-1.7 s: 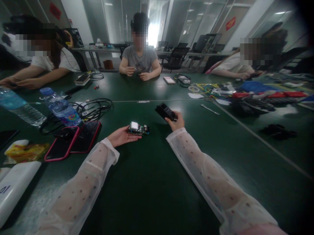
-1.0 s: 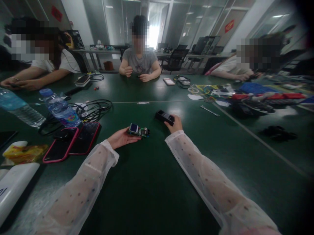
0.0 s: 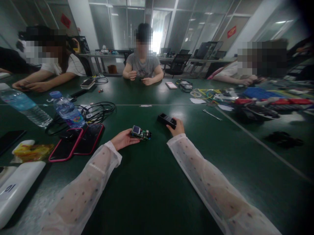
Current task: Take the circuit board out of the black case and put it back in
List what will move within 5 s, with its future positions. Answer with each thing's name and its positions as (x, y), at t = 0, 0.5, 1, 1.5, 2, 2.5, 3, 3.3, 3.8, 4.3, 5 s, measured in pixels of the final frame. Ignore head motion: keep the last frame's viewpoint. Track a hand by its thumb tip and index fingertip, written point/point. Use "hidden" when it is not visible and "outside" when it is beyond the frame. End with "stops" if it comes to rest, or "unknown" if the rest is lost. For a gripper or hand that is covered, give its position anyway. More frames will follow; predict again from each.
black plastic case: (167, 121) (167, 121) (167, 121) (152, 122) (143, 133) (143, 134) (143, 134) (143, 134) (143, 133) (143, 133) (152, 123)
right hand: (168, 125)/(172, 118) (168, 125)/(172, 118) (167, 125)/(172, 118) (153, 129)/(158, 120) (145, 140)/(147, 129) (145, 141)/(146, 130) (145, 140)/(147, 129) (145, 140)/(147, 130) (145, 140)/(146, 129) (145, 140)/(146, 129) (154, 130)/(158, 120)

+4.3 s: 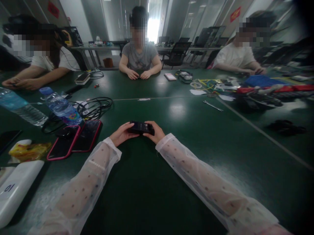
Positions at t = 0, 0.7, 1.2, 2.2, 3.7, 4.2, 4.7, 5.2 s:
black plastic case: (142, 128) (151, 117) (169, 111) (166, 114) (154, 115) (142, 128) stops
left hand: (134, 125)/(136, 122) (132, 121)/(136, 123) (132, 122)/(136, 123) (132, 123)/(137, 123) (133, 125)/(136, 123) (128, 118)/(136, 123) (134, 126)/(137, 123) (135, 126)/(137, 123)
right hand: (144, 134)/(145, 124) (153, 124)/(156, 114) (169, 117)/(175, 110) (168, 119)/(172, 111) (156, 122)/(159, 113) (145, 134)/(146, 123) stops

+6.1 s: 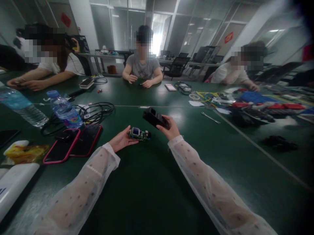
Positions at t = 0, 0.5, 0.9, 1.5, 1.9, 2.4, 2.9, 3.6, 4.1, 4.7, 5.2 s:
black plastic case: (156, 119) (163, 121) (163, 124) (162, 123) (162, 124) (163, 123) (162, 124) (144, 132) (142, 136) stops
left hand: (131, 127)/(136, 131) (131, 130)/(136, 130) (132, 131)/(137, 130) (133, 131)/(137, 130) (133, 132)/(137, 130) (133, 132)/(137, 131) (133, 132)/(137, 131) (130, 128)/(135, 130) (134, 133)/(137, 129) stops
right hand: (156, 127)/(161, 117) (163, 127)/(169, 120) (164, 129)/(168, 121) (164, 128)/(168, 121) (164, 128)/(168, 121) (163, 129)/(169, 120) (162, 128)/(166, 121) (146, 140)/(147, 129) (145, 142)/(145, 131) stops

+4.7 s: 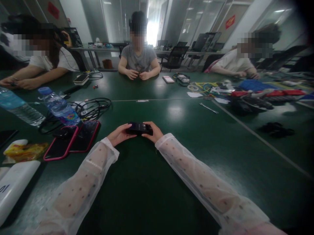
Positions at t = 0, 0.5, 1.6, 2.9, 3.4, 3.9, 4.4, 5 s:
black plastic case: (140, 129) (141, 129) (139, 129) (161, 116) (161, 116) (161, 116) (161, 116) (143, 122)
right hand: (143, 135)/(143, 124) (143, 136)/(144, 125) (142, 136)/(143, 125) (162, 121)/(167, 112) (162, 121)/(167, 113) (162, 122)/(167, 113) (162, 122)/(166, 113) (145, 129)/(148, 118)

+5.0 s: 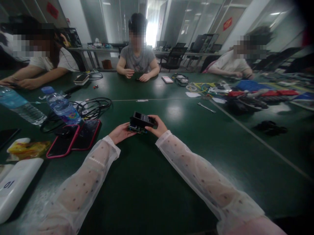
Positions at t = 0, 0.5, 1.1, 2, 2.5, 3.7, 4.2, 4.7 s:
black plastic case: (143, 121) (142, 124) (140, 128) (140, 127) (140, 128) (141, 126) (171, 108) (172, 113)
left hand: (132, 125)/(135, 122) (128, 121)/(132, 123) (131, 123)/(134, 122) (132, 125)/(135, 121) (132, 125)/(135, 121) (128, 120)/(135, 123) (129, 121)/(134, 123) (130, 122)/(134, 122)
right hand: (145, 128)/(148, 117) (143, 131)/(145, 120) (142, 135)/(142, 124) (142, 135)/(143, 124) (142, 135)/(143, 124) (144, 132)/(145, 122) (170, 113)/(177, 107) (172, 118)/(178, 113)

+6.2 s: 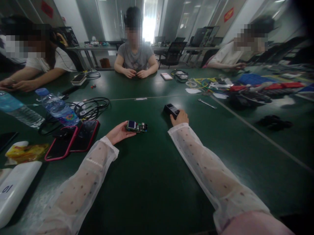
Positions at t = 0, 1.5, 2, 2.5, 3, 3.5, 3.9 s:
black plastic case: (172, 111) (171, 111) (148, 111) (140, 125) (139, 127) stops
right hand: (171, 116)/(178, 110) (171, 116)/(178, 111) (152, 117)/(156, 107) (144, 130)/(144, 120) (142, 133)/(141, 122) stops

